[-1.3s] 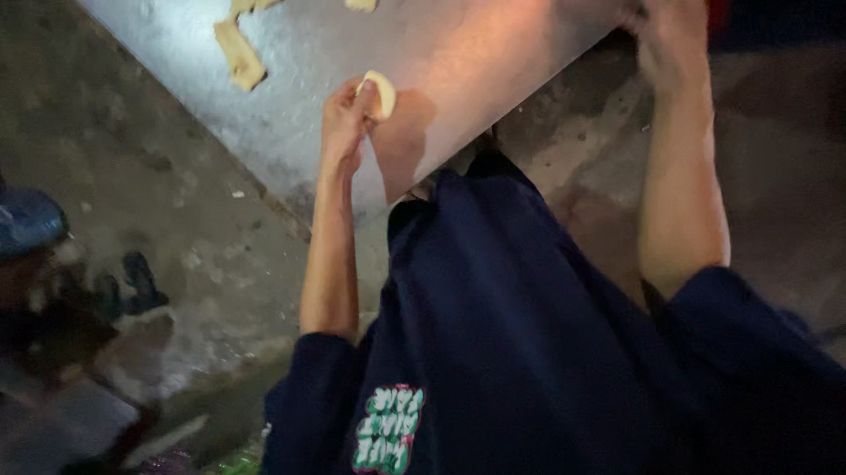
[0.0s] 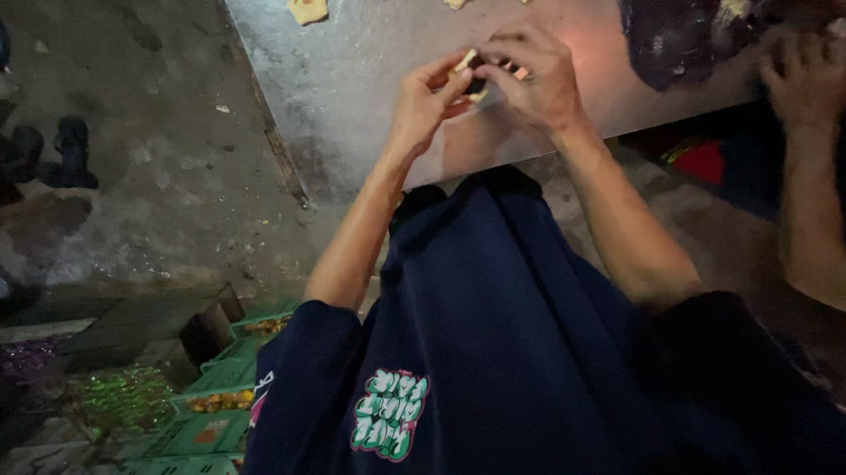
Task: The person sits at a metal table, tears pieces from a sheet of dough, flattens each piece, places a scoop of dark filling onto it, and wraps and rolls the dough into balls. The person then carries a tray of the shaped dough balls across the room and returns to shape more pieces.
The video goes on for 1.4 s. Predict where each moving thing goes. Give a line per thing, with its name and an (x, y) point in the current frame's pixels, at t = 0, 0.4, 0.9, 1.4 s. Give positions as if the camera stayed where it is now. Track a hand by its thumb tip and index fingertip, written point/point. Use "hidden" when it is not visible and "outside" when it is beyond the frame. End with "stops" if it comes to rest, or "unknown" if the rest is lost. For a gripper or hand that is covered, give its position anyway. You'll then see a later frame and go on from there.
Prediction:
pale dough piece: (471, 71) (452, 92) (466, 70) (487, 38)
scoop of dark filling: (476, 82) (461, 100) (469, 76) (498, 48)
left hand: (466, 71)/(472, 51) (452, 96)/(459, 73) (460, 76)/(465, 53) (485, 47)/(488, 18)
right hand: (483, 72)/(482, 42) (472, 109)/(464, 88) unknown

